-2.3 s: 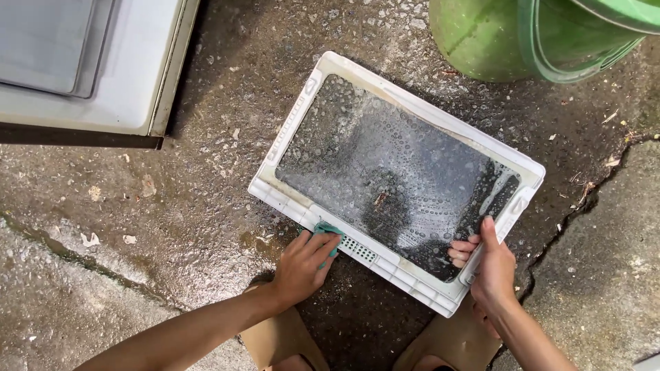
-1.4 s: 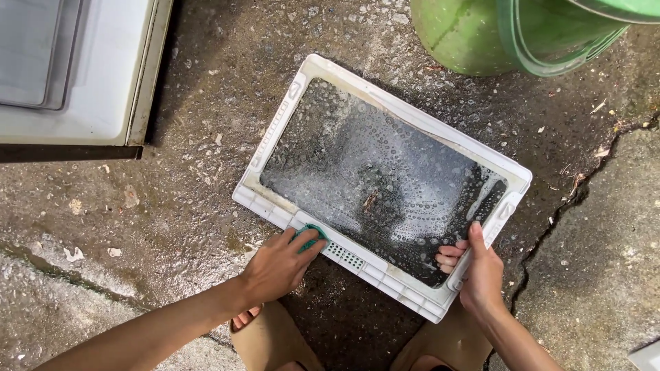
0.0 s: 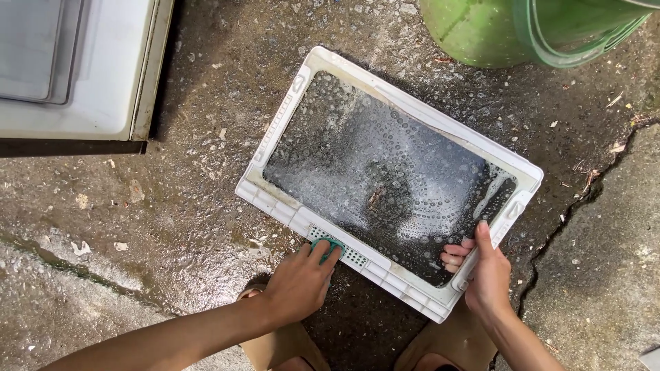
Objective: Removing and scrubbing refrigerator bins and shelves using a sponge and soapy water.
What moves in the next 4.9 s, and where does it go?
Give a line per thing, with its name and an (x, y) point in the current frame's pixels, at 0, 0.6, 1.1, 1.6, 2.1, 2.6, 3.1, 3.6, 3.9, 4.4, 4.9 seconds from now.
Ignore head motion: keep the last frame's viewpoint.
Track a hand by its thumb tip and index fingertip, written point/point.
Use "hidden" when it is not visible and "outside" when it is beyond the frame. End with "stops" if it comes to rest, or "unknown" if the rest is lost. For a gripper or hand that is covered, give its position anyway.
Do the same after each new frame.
teal cleaning cloth: (326, 248) (329, 257) (322, 253) (340, 251) (370, 287) (329, 262) (250, 212) (256, 217) (253, 219) (282, 226) (288, 231)
left hand: (329, 274)/(339, 248) (329, 272)/(335, 249) (327, 282)/(334, 252) (340, 280)/(354, 256) (369, 306)/(384, 282) (327, 281)/(342, 258) (252, 207)/(252, 200) (259, 218)/(265, 209) (254, 216)/(261, 210) (286, 229)/(288, 217) (287, 223)/(287, 214)

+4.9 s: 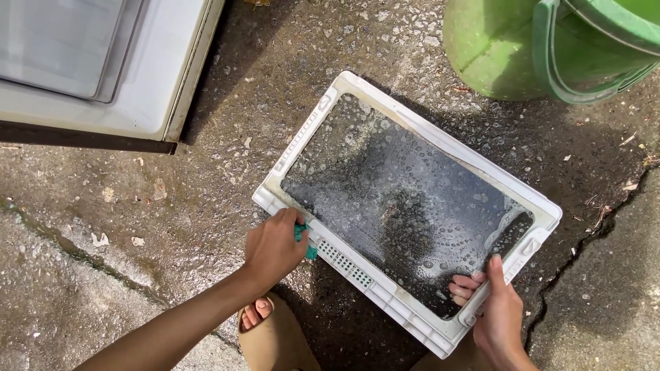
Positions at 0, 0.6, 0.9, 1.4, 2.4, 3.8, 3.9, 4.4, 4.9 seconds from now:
white-framed glass refrigerator shelf: (405, 211) (408, 217) (411, 219) (409, 219) (407, 212) (408, 218) (410, 210) (385, 208) (422, 208)
teal cleaning cloth: (303, 238) (314, 250) (315, 248) (246, 196) (327, 146) (467, 197) (474, 189) (464, 157) (383, 185)
left hand: (302, 230)/(303, 221) (305, 235)/(308, 224) (311, 233)/(312, 222) (254, 191)/(250, 173) (340, 152)/(323, 138) (495, 215)/(505, 178) (507, 216)/(518, 184) (486, 174)/(511, 166) (399, 208)/(413, 182)
right hand: (494, 258)/(475, 274) (496, 264)/(471, 280) (503, 268)/(488, 272) (499, 264)/(473, 283) (495, 262)/(472, 281) (507, 261)/(481, 277) (509, 260)/(483, 275) (504, 259)/(476, 270) (537, 252)/(507, 255)

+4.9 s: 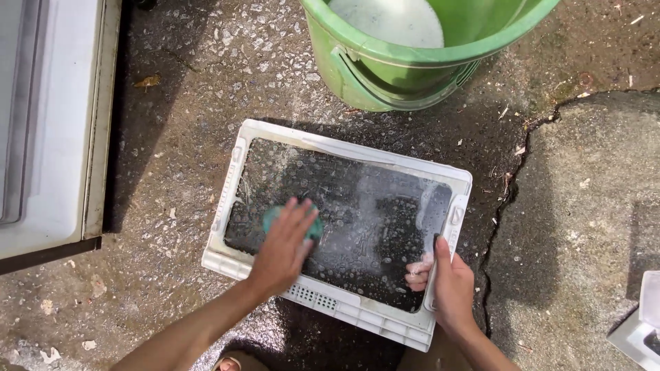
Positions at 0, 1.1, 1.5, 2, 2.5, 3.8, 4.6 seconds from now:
teal cleaning cloth: (292, 223) (440, 191) (399, 267) (252, 213) (259, 209) (331, 216) (412, 209)
left hand: (312, 239)/(319, 211) (462, 209)/(471, 175) (407, 296)/(425, 277) (270, 223)/(263, 207) (268, 201)/(258, 198) (337, 229)/(339, 198) (409, 226)/(418, 196)
right hand: (440, 240)/(424, 248) (455, 256)/(429, 282) (466, 245)/(426, 261) (459, 239)/(426, 252) (456, 237)/(430, 242) (452, 238)/(434, 241) (452, 240)/(433, 247)

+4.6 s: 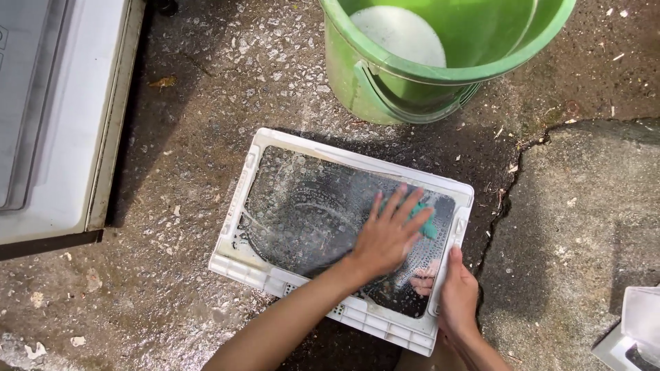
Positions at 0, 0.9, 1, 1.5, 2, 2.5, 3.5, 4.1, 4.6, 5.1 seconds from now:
white-framed glass refrigerator shelf: (344, 236) (345, 239) (345, 241) (345, 244) (350, 251) (323, 237) (293, 241) (322, 225) stops
teal cleaning cloth: (419, 217) (383, 155) (320, 141) (413, 178) (298, 203) (100, 243) (129, 258) (162, 227) (330, 119) (360, 132)
left hand: (415, 234)/(425, 205) (382, 168)/(389, 151) (324, 154)/(331, 139) (404, 196)/(417, 173) (291, 215)/(305, 199) (119, 204)/(150, 196) (172, 231)/(192, 222) (181, 225)/(179, 210) (340, 137)/(338, 119) (351, 166)/(359, 139)
right hand: (455, 249)/(436, 256) (458, 258)/(431, 270) (458, 259)/(430, 271) (456, 261)/(427, 274) (435, 262)/(432, 268) (432, 242)/(430, 229) (384, 289)/(423, 231) (422, 238)/(403, 227) (410, 236)/(404, 227) (412, 225)/(409, 217)

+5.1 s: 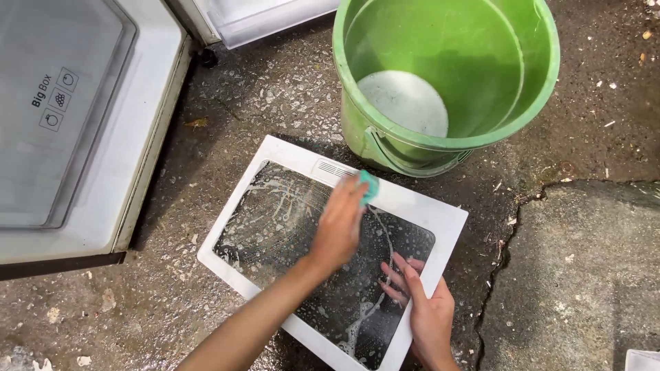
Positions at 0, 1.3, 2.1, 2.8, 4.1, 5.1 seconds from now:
teal cleaning cloth: (366, 187) (270, 179) (270, 179) (270, 179) (367, 313) (316, 293)
left hand: (357, 209)/(365, 186) (325, 169)/(320, 182) (367, 175)/(361, 161) (382, 162)/(359, 189) (348, 313)/(371, 298) (309, 302)/(329, 280)
right hand: (409, 268)/(407, 261) (416, 266)/(410, 257) (417, 270)/(410, 256) (417, 274)/(413, 270) (422, 264)/(414, 259) (427, 271)/(416, 266)

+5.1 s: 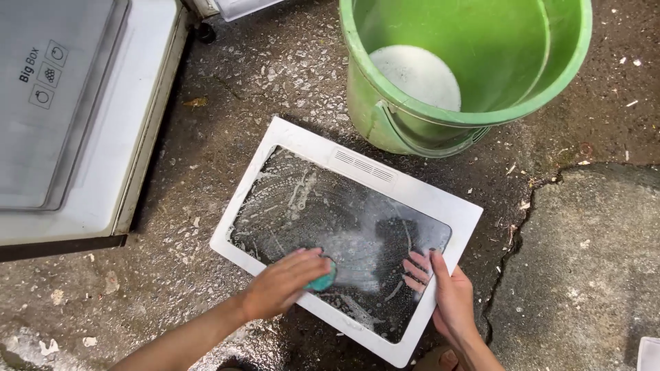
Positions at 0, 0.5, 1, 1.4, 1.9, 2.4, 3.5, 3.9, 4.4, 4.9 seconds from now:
white-framed glass refrigerator shelf: (343, 240) (345, 246) (344, 253) (347, 253) (297, 234) (322, 236) (313, 229) (252, 293) (261, 252) (284, 238)
teal cleaning cloth: (321, 276) (283, 141) (278, 259) (237, 185) (32, 72) (171, 184) (160, 179) (70, 277) (110, 312) (95, 333)
left hand: (314, 286)/(334, 263) (299, 147)/(289, 134) (287, 264)/(291, 242) (237, 170)/(239, 173) (60, 54)/(58, 40) (222, 132)/(240, 165) (133, 113)/(178, 133) (118, 208)/(133, 225) (145, 253)/(165, 219) (145, 272)/(162, 218)
right hand: (436, 254)/(424, 249) (429, 261)/(425, 262) (440, 265)/(422, 256) (417, 281)/(422, 251) unknown

